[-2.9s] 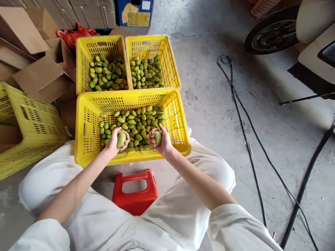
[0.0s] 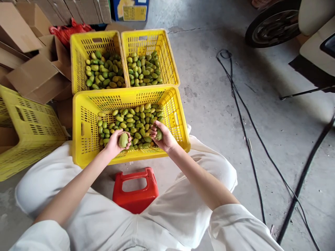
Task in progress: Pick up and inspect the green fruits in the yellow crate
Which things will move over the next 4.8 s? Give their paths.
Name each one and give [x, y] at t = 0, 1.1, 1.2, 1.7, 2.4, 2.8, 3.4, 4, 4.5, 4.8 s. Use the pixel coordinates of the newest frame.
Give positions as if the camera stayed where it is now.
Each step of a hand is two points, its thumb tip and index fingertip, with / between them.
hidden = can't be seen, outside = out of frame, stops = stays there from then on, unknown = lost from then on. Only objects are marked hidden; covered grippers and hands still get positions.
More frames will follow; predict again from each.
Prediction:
small green mango: [124, 140] [125, 138] [125, 138] [126, 134] [127, 132] [126, 132] [126, 132] [125, 139] [127, 144] [133, 152]
plump green mango: [159, 134] [153, 131] [152, 130] [147, 130] [147, 130] [154, 130] [148, 131] [151, 132] [148, 137] [151, 141]
left hand: [126, 129]/[128, 135] [130, 131]/[129, 131] [129, 131]/[129, 131] [125, 130]/[128, 127] [128, 129]/[128, 127] [124, 127]/[129, 125] [125, 128]/[129, 126] [129, 131]/[125, 130] [128, 139]/[130, 138] [135, 146]/[136, 144]
right hand: [153, 120]/[157, 125] [150, 128]/[150, 125] [151, 126]/[149, 121] [150, 128]/[145, 121] [150, 128]/[142, 121] [151, 128]/[151, 123] [153, 127]/[141, 122] [147, 130]/[150, 125] [148, 134]/[146, 129] [150, 139]/[150, 134]

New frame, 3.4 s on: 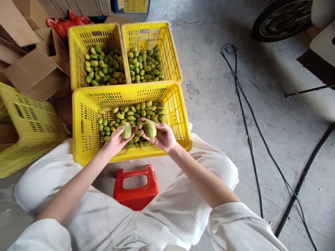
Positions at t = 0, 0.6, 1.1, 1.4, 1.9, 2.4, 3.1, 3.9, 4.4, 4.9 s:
small green mango: [127, 130] [126, 137] [128, 143] [133, 150] [133, 150] [126, 147] [159, 46] hidden hidden hidden
plump green mango: [150, 129] [152, 130] [149, 135] [152, 139] [114, 72] hidden hidden hidden hidden hidden
left hand: [126, 126]/[130, 124] [130, 130]/[125, 128] [129, 137]/[130, 136] [136, 144]/[136, 142] [136, 145]/[135, 144] [127, 142]/[127, 141] [132, 40]/[139, 50] [107, 113]/[109, 113] [124, 116]/[120, 115] [121, 116]/[117, 115]
right hand: [154, 125]/[142, 120] [149, 128]/[152, 123] [149, 132]/[147, 127] [151, 137]/[151, 132] [129, 75]/[124, 76] [157, 143]/[156, 141] [155, 142]/[155, 145] [155, 128]/[157, 124] [150, 115]/[152, 113] [150, 117]/[152, 116]

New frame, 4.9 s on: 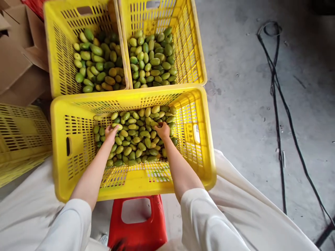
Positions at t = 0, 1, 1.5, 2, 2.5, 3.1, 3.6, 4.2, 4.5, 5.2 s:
pale yellow-green mango: [118, 127] [112, 213] [118, 210] [116, 210] [105, 218] [105, 235] [112, 217] [115, 216] [109, 222] [111, 214]
small yellow-green mango: [160, 125] [166, 200] [151, 204] [147, 211] [152, 211] [148, 207] [153, 207] [156, 208] [142, 209] [156, 207]
left hand: [118, 126]/[114, 125] [108, 220]/[113, 195] [114, 223]/[118, 193] [110, 219]/[114, 191] [101, 212]/[111, 199] [108, 237]/[106, 207] [107, 219]/[111, 193] [112, 218]/[117, 193] [117, 224]/[115, 201] [110, 216]/[112, 196]
right hand: [155, 126]/[157, 124] [172, 197]/[161, 186] [159, 212]/[151, 185] [152, 222]/[145, 190] [158, 218]/[153, 193] [155, 212]/[150, 189] [148, 213]/[153, 190] [149, 218]/[153, 192] [151, 213]/[141, 187] [155, 214]/[150, 193]

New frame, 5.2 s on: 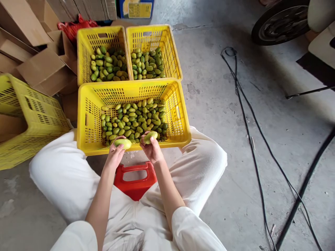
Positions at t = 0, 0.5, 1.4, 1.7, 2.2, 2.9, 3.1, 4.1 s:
small yellow-green mango: [150, 137] [148, 137] [146, 138] [151, 139] [145, 137] [147, 145] [147, 141] [153, 137]
left hand: [123, 143]/[122, 139] [120, 140]/[122, 138] [120, 139]/[124, 137] [124, 144]/[124, 142] [120, 139]/[123, 138] [124, 140]/[129, 139] [124, 141]/[125, 137] [120, 138]/[121, 139]
right hand: [150, 136]/[147, 134] [153, 131]/[147, 131] [148, 135]/[147, 131] [145, 139]/[148, 133] [148, 137]/[147, 130] [147, 134]/[145, 140] [153, 132]/[145, 135] [152, 135]/[154, 131]

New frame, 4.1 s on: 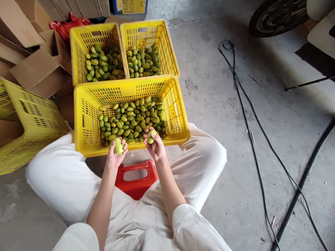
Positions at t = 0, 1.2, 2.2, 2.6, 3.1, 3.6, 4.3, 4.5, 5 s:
small yellow-green mango: [151, 137] [146, 144] [149, 143] [148, 139] [148, 138] [144, 135] [151, 138] [146, 139] [143, 138]
left hand: [118, 139]/[119, 139] [126, 140]/[123, 146] [123, 141]/[121, 143] [118, 138]/[120, 138] [120, 142]/[119, 138] [120, 141]/[124, 137] stops
right hand: [150, 134]/[152, 130] [144, 134]/[148, 137] [147, 132]/[150, 136] [154, 128]/[147, 133] [145, 137]/[145, 132] [148, 132]/[144, 125] [153, 129]/[149, 132] [148, 131]/[145, 131] [146, 135]/[145, 130]

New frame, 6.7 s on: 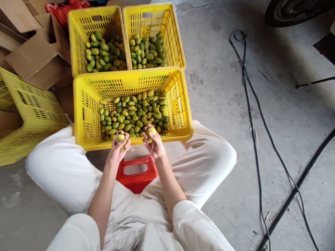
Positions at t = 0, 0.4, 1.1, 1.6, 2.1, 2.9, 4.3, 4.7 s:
small yellow-green mango: [151, 134] [146, 134] [154, 133] [148, 134] [150, 132] [147, 133] [142, 132] [147, 134]
left hand: [125, 140]/[123, 134] [123, 135]/[124, 127] [122, 137]/[122, 130] [124, 137]/[123, 135] [121, 132]/[123, 131] [127, 137]/[122, 129] [122, 134]/[121, 132] [120, 132]/[121, 133]
right hand: [149, 133]/[150, 126] [149, 130]/[146, 125] [156, 127]/[152, 129] [150, 128]/[147, 127] [147, 132]/[149, 126] [143, 132]/[146, 127] [144, 131]/[143, 127] [144, 131]/[145, 129]

